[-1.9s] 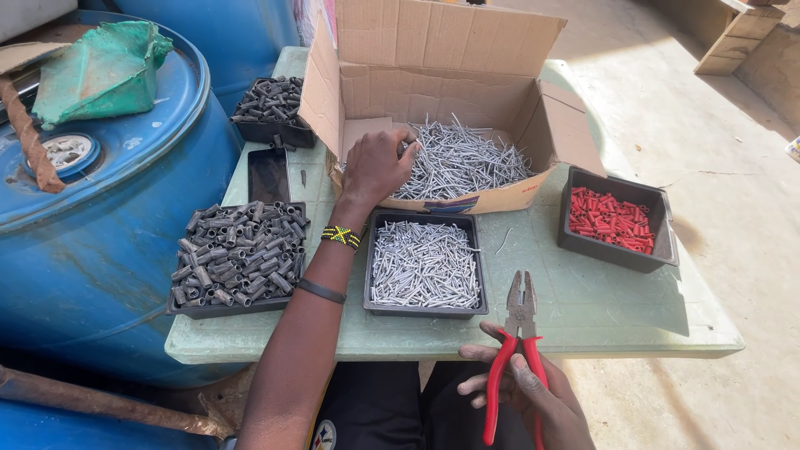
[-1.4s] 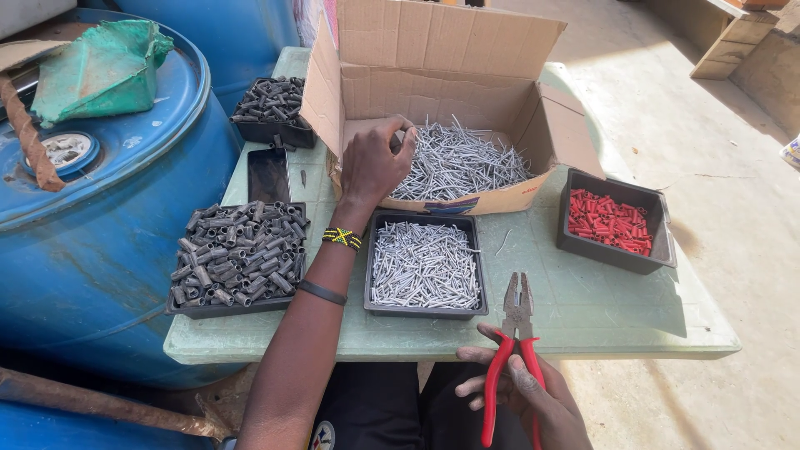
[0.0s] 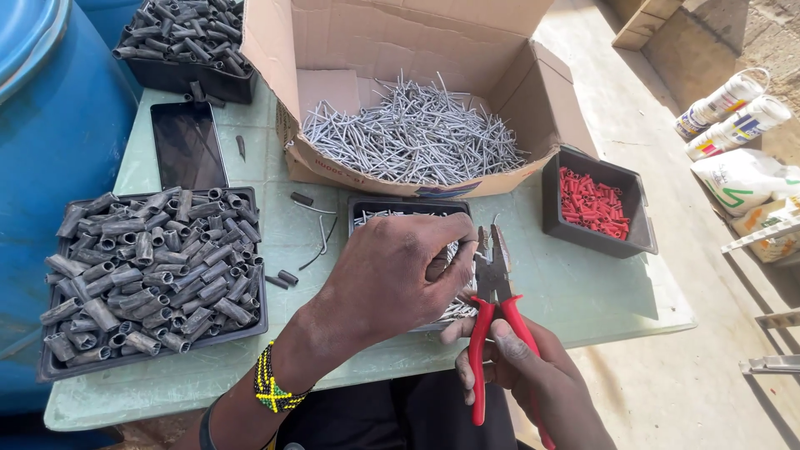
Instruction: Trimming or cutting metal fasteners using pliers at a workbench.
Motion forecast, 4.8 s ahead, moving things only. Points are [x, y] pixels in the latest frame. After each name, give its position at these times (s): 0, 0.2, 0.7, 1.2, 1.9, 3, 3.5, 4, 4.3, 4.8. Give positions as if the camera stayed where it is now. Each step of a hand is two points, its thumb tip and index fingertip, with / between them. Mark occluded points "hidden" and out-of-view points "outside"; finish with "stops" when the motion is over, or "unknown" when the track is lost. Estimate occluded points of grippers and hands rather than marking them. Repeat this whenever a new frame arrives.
red-handled pliers: [496, 304] [499, 300] [493, 325] [481, 326] [484, 328] [497, 322] [513, 341] [503, 326] [498, 321] [499, 319]
small bunch of metal nails: [476, 254] [480, 252] [479, 282] [469, 288] [474, 288] hidden hidden hidden hidden hidden
left hand: [468, 247]/[457, 258] [475, 252]/[458, 258] [471, 289]/[457, 290] [457, 289]/[444, 294] [447, 292]/[438, 301] [483, 290]/[465, 298] [486, 328]/[481, 323] [475, 300]/[474, 301] [466, 297]/[470, 305] [472, 302]/[474, 301]
right hand: [493, 324]/[453, 333] [484, 315]/[457, 338] [487, 334]/[450, 339] [469, 335]/[439, 367] [473, 340]/[443, 355] [464, 359]/[448, 362] [471, 352]/[460, 393] [466, 365]/[447, 370] [450, 365]/[465, 403] [456, 357]/[457, 385]

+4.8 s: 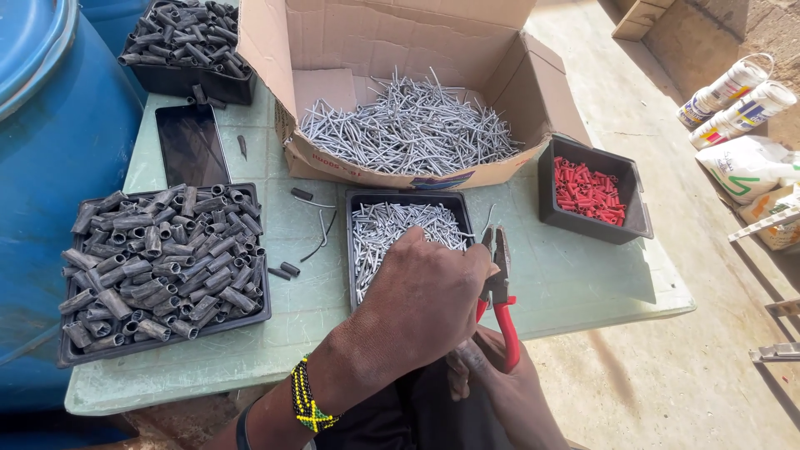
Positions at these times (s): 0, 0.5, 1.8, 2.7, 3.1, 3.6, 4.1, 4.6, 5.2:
red-handled pliers: [492, 301] [497, 309] [499, 314] [499, 313] [507, 308] [509, 303] [506, 294] [487, 304] [507, 295]
small bunch of metal nails: hidden hidden hidden [498, 270] [502, 263] [509, 257] [499, 247] [467, 260] [504, 254]
left hand: [465, 285]/[467, 284] [466, 291]/[477, 294] [492, 294]/[479, 290] [474, 287]/[469, 289] [493, 269]/[466, 286] [497, 268]/[480, 278] [494, 255]/[472, 267] [438, 267]/[443, 271] [478, 279]/[478, 278]
right hand: [452, 339]/[454, 367] [460, 346]/[451, 366] [481, 328]/[443, 340] [496, 327]/[451, 326] [502, 323]/[456, 320] [499, 315]/[459, 332] [490, 305]/[459, 336] [478, 315]/[458, 337] [493, 308]/[463, 336]

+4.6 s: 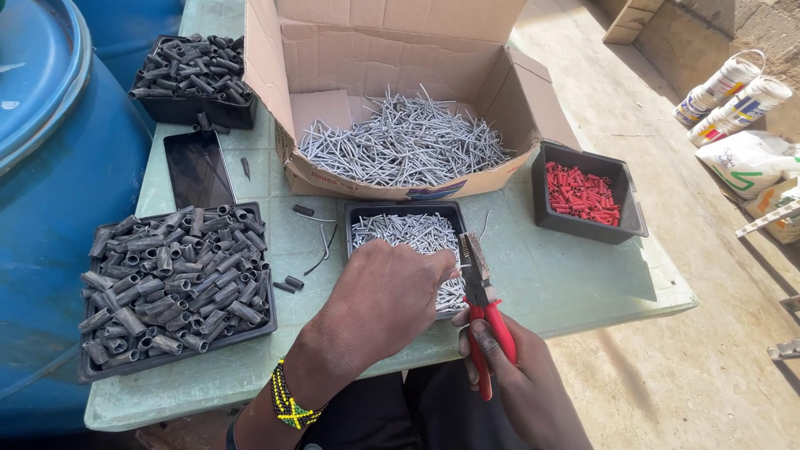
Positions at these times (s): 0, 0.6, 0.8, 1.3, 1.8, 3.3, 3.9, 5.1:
red-handled pliers: [482, 307] [501, 298] [496, 297] [497, 300] [496, 309] [460, 277] [473, 308] [485, 311]
small bunch of metal nails: [461, 266] [496, 259] [493, 258] [498, 257] [481, 267] [433, 227] [454, 255] [475, 266]
left hand: [434, 274]/[440, 278] [472, 284]/[472, 283] [488, 273]/[471, 280] [476, 272]/[474, 274] [469, 272]/[439, 291] [426, 238]/[410, 254] [453, 268]/[425, 281] [435, 282]/[442, 281]
right hand: [475, 319]/[457, 342] [488, 311]/[461, 340] [483, 309]/[453, 337] [484, 315]/[449, 334] [484, 321]/[459, 336] [462, 305]/[416, 298] [473, 333]/[435, 310] [479, 334]/[440, 325]

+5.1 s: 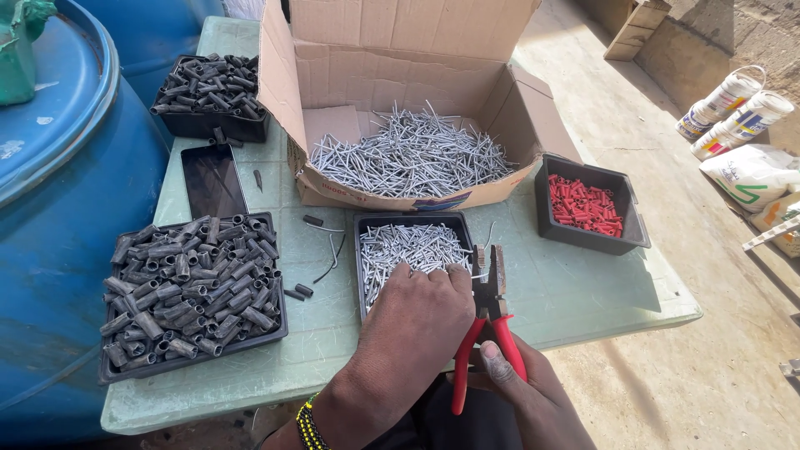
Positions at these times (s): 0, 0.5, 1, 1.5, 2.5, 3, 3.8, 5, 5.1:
red-handled pliers: [489, 320] [495, 324] [501, 324] [497, 322] [502, 319] [504, 322] [491, 263] [463, 269] [466, 272]
small bunch of metal nails: [479, 276] [484, 280] hidden hidden hidden hidden [480, 225] [462, 222] [466, 226]
left hand: [440, 292]/[446, 291] [448, 290]/[460, 259] [462, 292]/[471, 258] [460, 296]/[467, 302] [464, 316]/[471, 310] [483, 319]/[481, 309] [515, 286]/[500, 276] [506, 264]/[508, 309] [507, 266]/[515, 306]
right hand: [483, 342]/[445, 333] [486, 347]/[461, 340] [491, 347]/[470, 351] [491, 344]/[463, 338] [484, 334]/[494, 367] [480, 339]/[485, 368] [481, 293]/[478, 279] [461, 327]/[466, 304] [457, 324]/[460, 296]

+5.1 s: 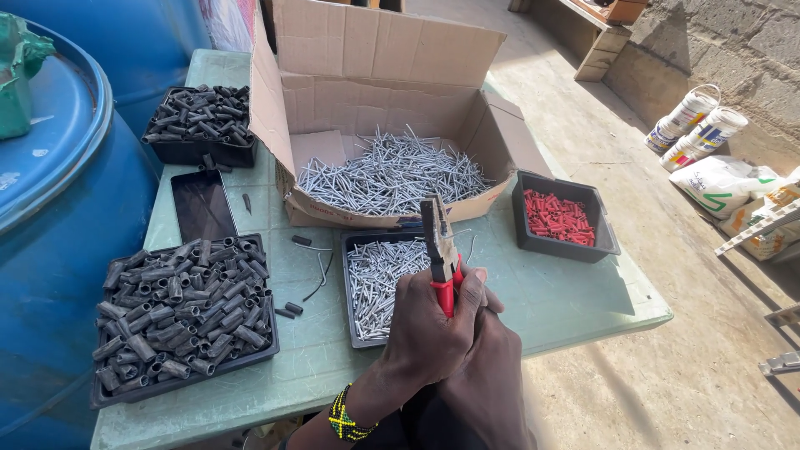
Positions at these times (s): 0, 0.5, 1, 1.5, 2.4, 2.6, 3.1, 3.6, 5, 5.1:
red-handled pliers: [445, 279] [430, 268] [434, 283] [461, 282] [464, 294] [465, 296] [475, 310] [479, 322] [448, 315] [448, 315]
small bunch of metal nails: [445, 236] [450, 238] [454, 239] [459, 241] [451, 258] [456, 257] [466, 268] [477, 279] hidden hidden
left hand: [480, 270]/[491, 307] [469, 258]/[479, 274] [467, 261]/[480, 315] [497, 272]/[494, 281] [459, 262]/[444, 261] [453, 255]/[441, 266] [465, 273]/[450, 282] [462, 292]/[460, 296] [423, 274]/[425, 270] [417, 296]/[430, 270]
right hand: [440, 330]/[442, 303] [441, 343]/[447, 314] [436, 346]/[461, 266] [449, 322]/[445, 298] [461, 325]/[435, 324] [468, 331]/[438, 304] [466, 334]/[443, 351] [456, 327]/[456, 365] [432, 323]/[417, 365] [431, 323]/[417, 369]

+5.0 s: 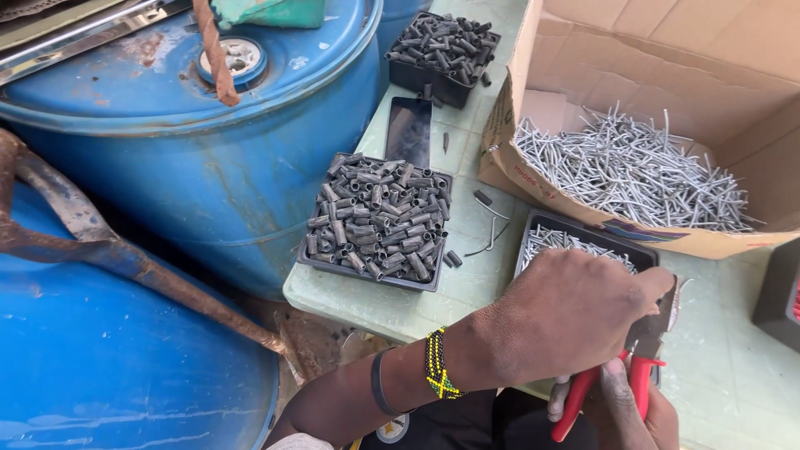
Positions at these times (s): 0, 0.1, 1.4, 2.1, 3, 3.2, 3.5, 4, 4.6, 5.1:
red-handled pliers: [632, 357] [633, 357] [636, 361] [657, 378] [652, 370] [676, 373] [667, 374] [679, 379] [675, 367] [679, 367]
small bunch of metal nails: hidden hidden hidden hidden hidden [708, 313] [694, 313] [688, 325] hidden hidden
left hand: [632, 299]/[636, 296] [608, 319]/[641, 299] [613, 322]/[650, 304] [624, 337]/[662, 327] [662, 317]/[658, 323] [680, 305]/[659, 314] [670, 306]/[651, 313] [687, 327]/[639, 326] [686, 312]/[644, 319] [636, 270]/[621, 276]
right hand: [607, 355]/[564, 385] [607, 355]/[562, 390] [609, 354]/[564, 404] [616, 365]/[585, 429] [632, 380]/[582, 368] [667, 383]/[613, 343] [659, 383]/[595, 383] [664, 381]/[611, 403] [668, 380]/[603, 383] [689, 390]/[608, 338]

